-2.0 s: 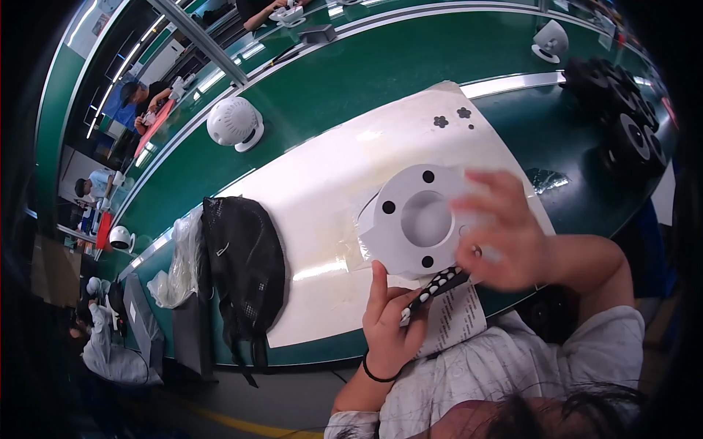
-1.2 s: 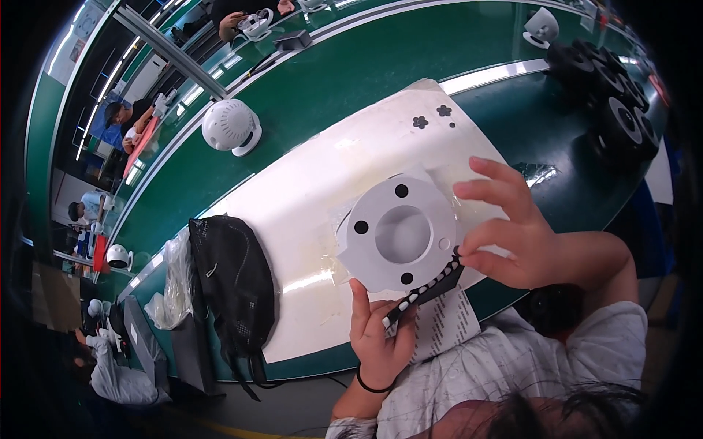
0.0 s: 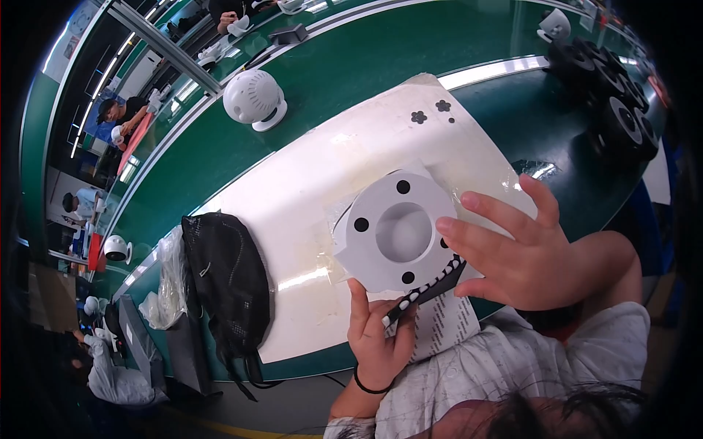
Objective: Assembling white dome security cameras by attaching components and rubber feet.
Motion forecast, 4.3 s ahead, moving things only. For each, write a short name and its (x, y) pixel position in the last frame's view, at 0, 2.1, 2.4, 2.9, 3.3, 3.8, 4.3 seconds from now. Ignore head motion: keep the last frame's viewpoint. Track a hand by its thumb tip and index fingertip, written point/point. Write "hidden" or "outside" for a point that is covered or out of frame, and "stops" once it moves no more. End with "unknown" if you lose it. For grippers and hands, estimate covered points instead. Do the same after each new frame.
white dome security camera: (398, 232) (435, 23) stops
white dome security camera: (254, 99) (254, 99) (254, 99) (388, 138) (388, 237) stops
sheet of black adhesive rubber feet: (433, 305) (423, 309) (423, 307) (424, 307) (419, 315) (384, 342) (394, 341)
left hand: (403, 308)/(395, 297) (412, 334)/(390, 318) (410, 325)/(391, 305) (403, 324)/(391, 307) (394, 325)/(378, 317) (391, 336)/(381, 322) (376, 347)/(359, 340)
right hand: (475, 283)/(468, 252) (380, 87)/(380, 85) (323, 113)/(322, 89) (397, 95)/(404, 97) (400, 209)/(396, 173) (435, 369)/(415, 377) (431, 335)/(399, 309)

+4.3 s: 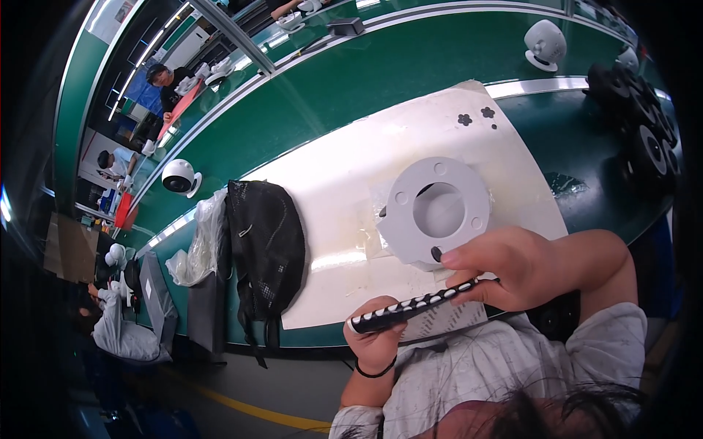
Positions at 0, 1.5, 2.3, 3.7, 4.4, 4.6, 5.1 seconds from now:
white dome security camera: (436, 212) (428, 217) (421, 222) (409, 229) (399, 238) (384, 246) (371, 251)
sheet of black adhesive rubber feet: (426, 308) (461, 293) (460, 294) (439, 311) (428, 311) (425, 312) (416, 314)
left hand: (405, 318)/(390, 309) (433, 307)/(436, 293) (430, 311)/(436, 296) (422, 313)/(418, 297) (405, 319)/(399, 313) (402, 318)/(396, 313) (393, 320)/(386, 314)
right hand: (462, 303)/(443, 265) (456, 177)/(412, 127) (448, 171)/(407, 87) (450, 300)/(452, 278) (454, 305)/(456, 308) (449, 259)/(452, 256) (455, 293)/(448, 281)

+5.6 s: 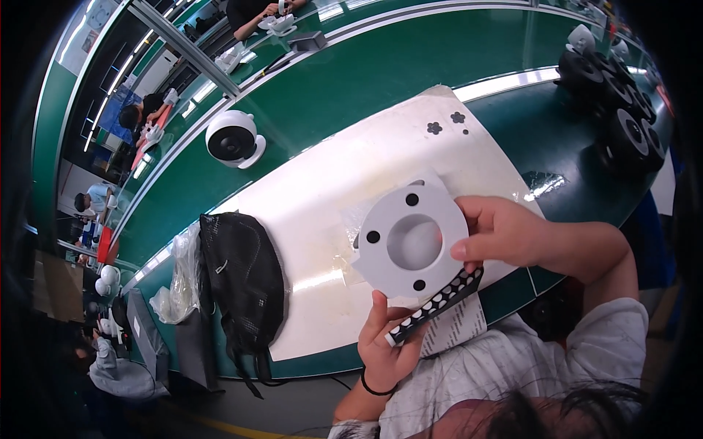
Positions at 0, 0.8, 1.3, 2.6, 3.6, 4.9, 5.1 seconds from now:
white dome security camera: (410, 239) (390, 242) (443, 37) (553, 49) stops
white dome security camera: (234, 139) (234, 139) (234, 139) (238, 122) (327, 264) (349, 285) (351, 288)
sheet of black adhesive rubber feet: (442, 313) (417, 328) (395, 327) (378, 333) (383, 331) (391, 343) (392, 345)
left hand: (420, 323)/(413, 315) (399, 339)/(389, 323) (377, 343)/(370, 332) (362, 342)/(355, 325) (363, 338)/(353, 322) (367, 346)/(349, 332) (367, 347)/(352, 331)
right hand: (453, 246)/(440, 229) (448, 277)/(434, 259) (449, 74)/(448, 72) (305, 137)/(301, 127) (369, 258)/(355, 234) (387, 268)/(347, 238) (388, 269)/(345, 240)

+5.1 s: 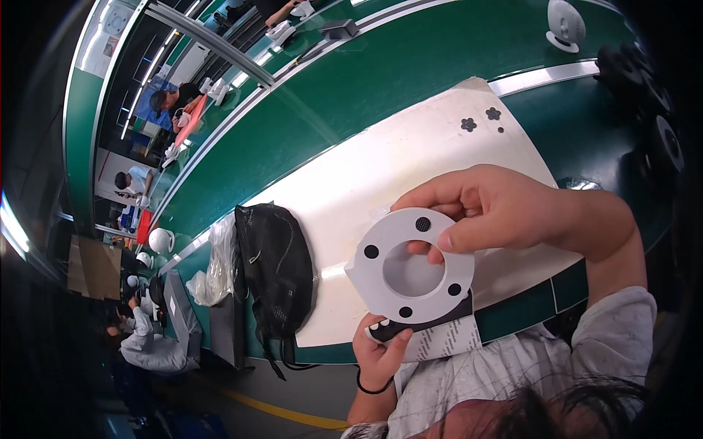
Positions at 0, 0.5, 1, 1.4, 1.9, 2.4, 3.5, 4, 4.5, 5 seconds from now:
white dome security camera: (412, 264) (417, 260) (409, 260) (409, 264) (431, 255) (428, 266) (406, 259) (428, 251) (438, 244) (444, 238)
right hand: (445, 246)/(398, 215) (456, 246)/(396, 225) (447, 258)/(398, 222) (446, 261)/(404, 231) (456, 235)/(427, 225) (459, 241)/(418, 226) (464, 233)/(423, 219) (466, 232)/(427, 215) (469, 230)/(433, 217) (472, 227)/(432, 210)

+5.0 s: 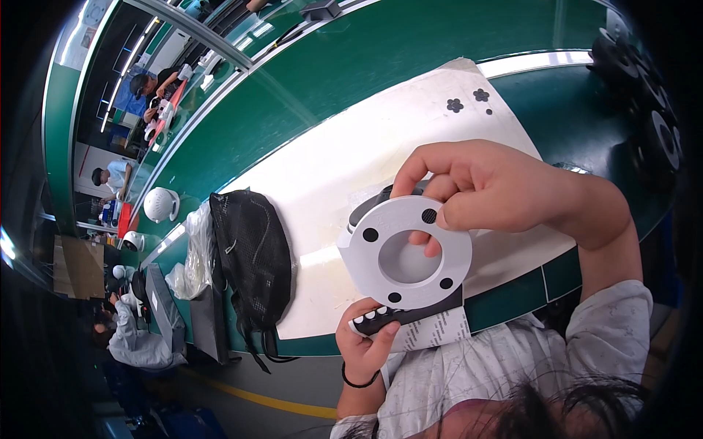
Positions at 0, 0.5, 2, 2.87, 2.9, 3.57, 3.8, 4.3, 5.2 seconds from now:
white dome security camera: (408, 250) (408, 250) (465, 9) (522, 6) stops
sheet of black adhesive rubber feet: (417, 320) (417, 321) (420, 308) (414, 306) (414, 306) (417, 308) stops
left hand: (396, 322)/(378, 304) (394, 321)/(378, 304) (402, 315)/(389, 295) (394, 311)/(381, 291) (394, 311)/(381, 291) (400, 316)/(387, 293) (400, 319)/(388, 296) stops
right hand: (450, 220)/(405, 200) (456, 220)/(403, 204) (466, 56)/(456, 47) (473, 60)/(474, 58) (470, 59)/(475, 59) (402, 235)/(400, 231) (401, 232)/(400, 223) (397, 226)/(387, 222) (398, 237)/(371, 213)

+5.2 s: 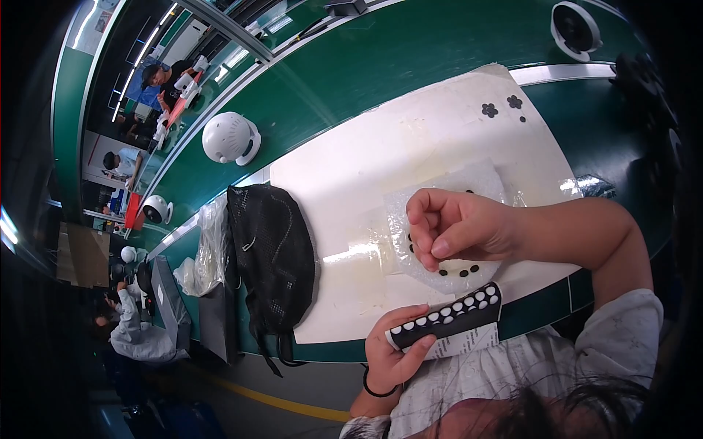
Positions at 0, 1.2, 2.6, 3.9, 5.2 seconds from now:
sheet of black adhesive rubber feet: (449, 325) hidden (436, 316) (443, 321) (445, 319)
right hand: (440, 251)/(411, 223) (435, 261)/(415, 226) (447, 260)/(416, 238) (459, 288)/(403, 239) (459, 280)/(406, 224)

